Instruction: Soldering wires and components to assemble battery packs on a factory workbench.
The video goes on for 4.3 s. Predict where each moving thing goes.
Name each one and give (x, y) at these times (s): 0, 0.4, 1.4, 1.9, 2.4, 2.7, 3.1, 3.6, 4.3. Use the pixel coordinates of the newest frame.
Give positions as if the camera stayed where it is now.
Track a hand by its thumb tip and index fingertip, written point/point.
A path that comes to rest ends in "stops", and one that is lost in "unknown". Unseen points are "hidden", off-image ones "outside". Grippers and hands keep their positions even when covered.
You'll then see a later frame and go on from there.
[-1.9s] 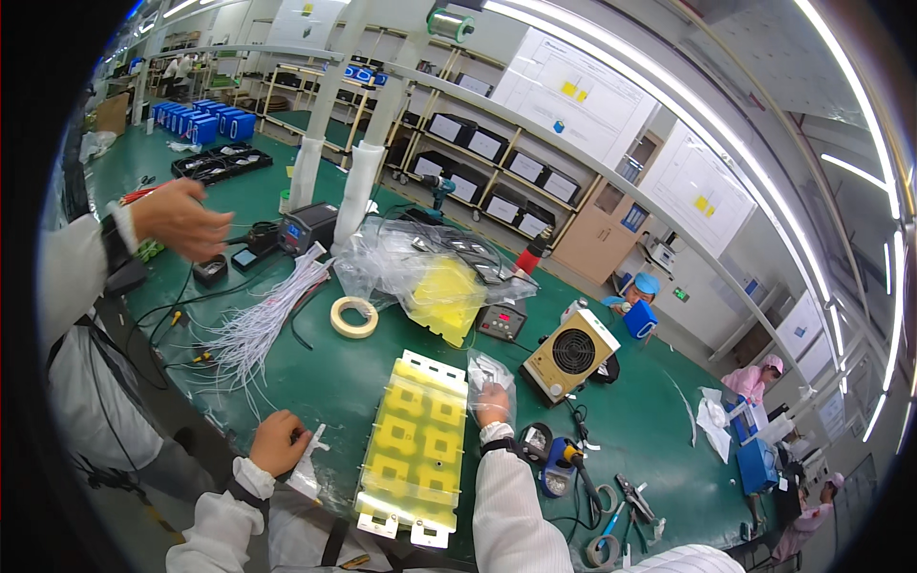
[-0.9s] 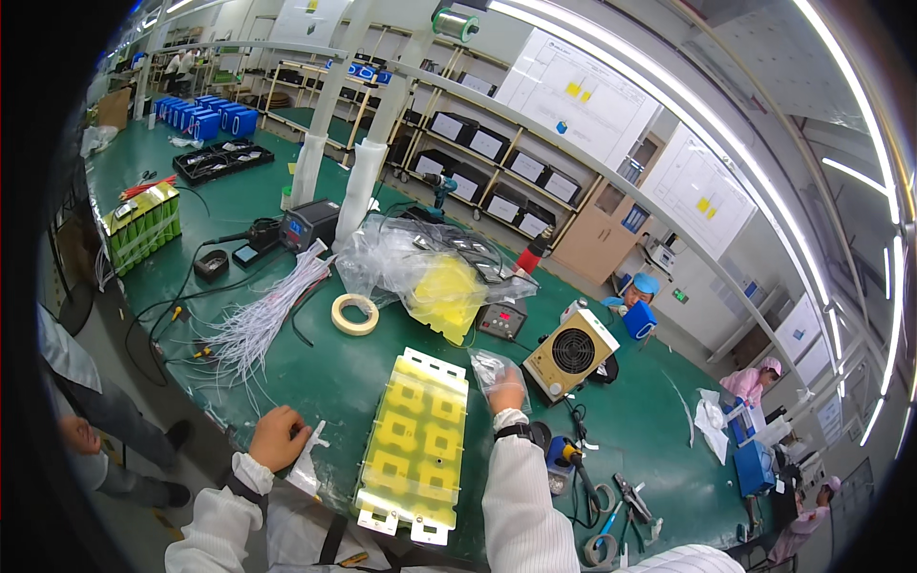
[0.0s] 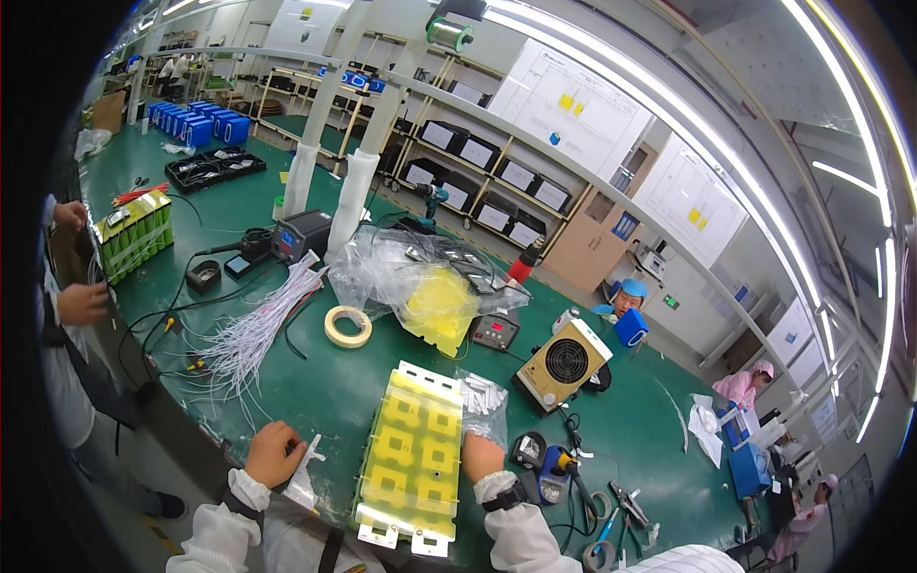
white adhesive strip: hidden (563, 387) (452, 410) (482, 391) (463, 462) (453, 494) (474, 504) stops
left hand: (303, 449)/(294, 447) (302, 448)/(293, 446) (287, 452)/(276, 459) (295, 453)/(284, 461) (263, 463)/(261, 476) (294, 529)/(283, 547) outside outside outside/(462, 566)
right hand: (466, 446)/(468, 444) (558, 387)/(557, 383) (457, 420)/(458, 417) (482, 393)/(483, 387) (469, 468)/(469, 462) (464, 496)/(466, 494) (513, 521)/(519, 510) outside/(448, 557) outside/(458, 567)

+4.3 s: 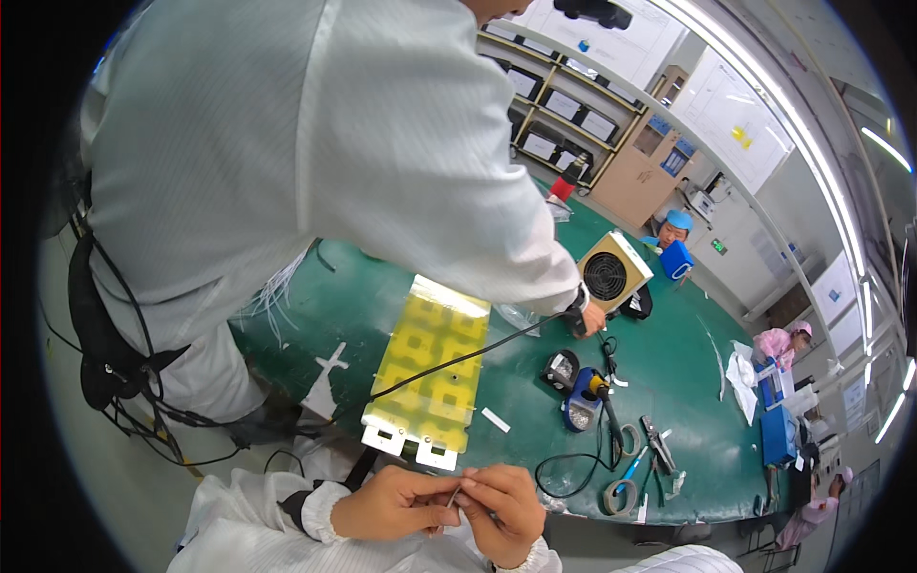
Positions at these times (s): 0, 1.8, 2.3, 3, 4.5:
white adhesive strip: (453, 497) (436, 468) (441, 488) hidden (424, 481)
left hand: (450, 517)/(471, 484) (438, 483)/(451, 480) (445, 495)/(450, 492) (436, 495)/(452, 473) (418, 490)/(438, 462)
right hand: (460, 494)/(463, 482) (443, 462)/(449, 450) (449, 480)/(455, 468) (443, 472)/(452, 463) (432, 492)/(420, 480)

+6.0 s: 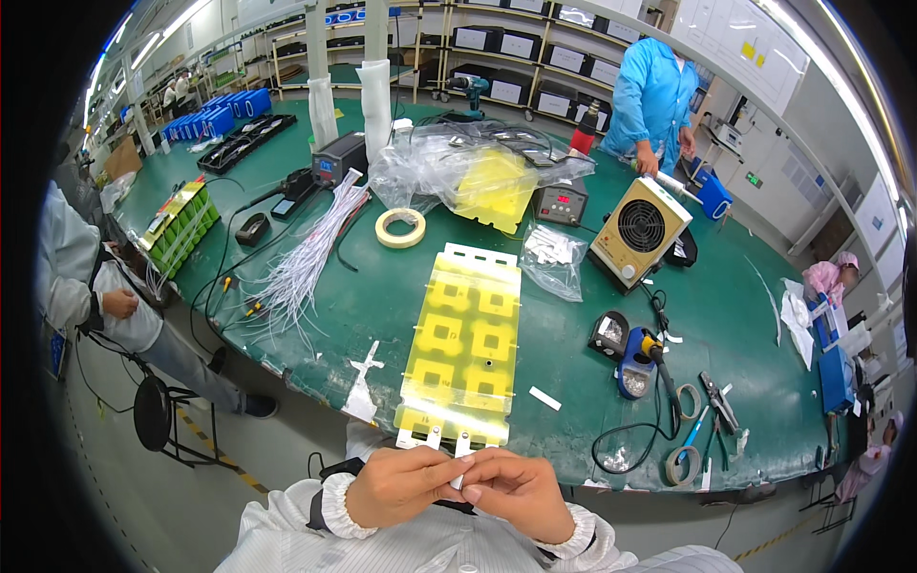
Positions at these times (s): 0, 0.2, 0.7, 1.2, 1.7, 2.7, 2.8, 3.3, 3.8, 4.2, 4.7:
white adhesive strip: (458, 480) (459, 480) (461, 481) (459, 486) (456, 492) (400, 475) (404, 477) (492, 492) (478, 490) (477, 486) (473, 478)
left hand: (457, 489)/(472, 458) (454, 488)/(471, 456) (455, 486)/(473, 457) (455, 492)/(468, 462) (450, 495)/(468, 477) (415, 473)/(421, 459) (438, 479)/(446, 464) (485, 502)/(499, 451) (461, 501)/(460, 491) (455, 500)/(451, 492) (452, 498)/(447, 489)
right hand: (468, 492)/(454, 482) (468, 495)/(455, 483) (467, 493)/(458, 483) (468, 493)/(462, 487) (476, 487)/(465, 476) (679, 355)/(681, 351) (715, 355)/(716, 349) (506, 518)/(493, 491) (518, 506)/(508, 476) (495, 499)/(494, 463) (481, 477)/(488, 459)

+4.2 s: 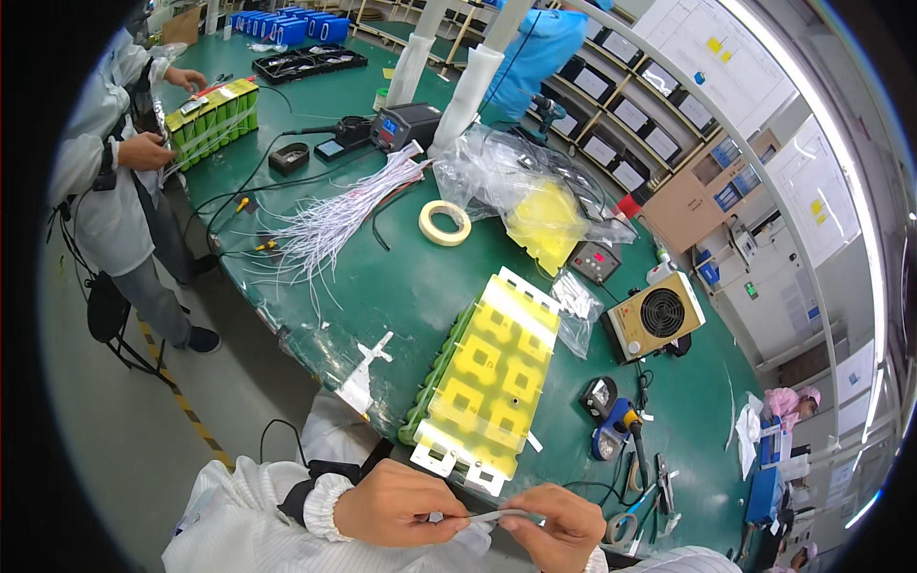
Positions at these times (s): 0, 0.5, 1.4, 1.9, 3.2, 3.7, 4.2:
white adhesive strip: (487, 516) (487, 508) (479, 405) stops
left hand: (459, 523)/(458, 517) (455, 521)/(453, 512) (451, 469)/(447, 420) (455, 460)/(445, 418) (450, 459)/(451, 416) stops
right hand: (500, 530)/(512, 499) (499, 510)/(516, 497) (489, 382)/(489, 387) stops

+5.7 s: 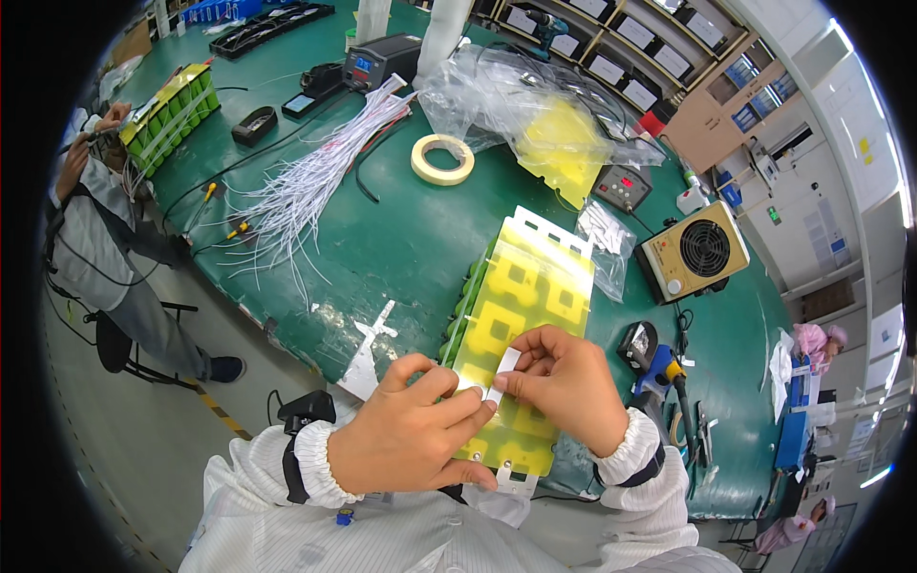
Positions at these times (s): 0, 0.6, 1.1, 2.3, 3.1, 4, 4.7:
small translucent backing film: hidden hidden hidden (530, 545) (509, 526) (504, 521) (503, 510)
left hand: (492, 485)/(482, 408) (493, 473)/(477, 412) (485, 466)/(465, 396) (516, 558)/(538, 534) (501, 536)/(518, 513) (498, 531)/(520, 508) (489, 521)/(507, 491)
right hand: (501, 379)/(516, 355) (557, 300)/(593, 278) outside (516, 537)/(514, 525) (511, 531)/(516, 518) (508, 524)/(513, 511) (506, 520)/(515, 518)

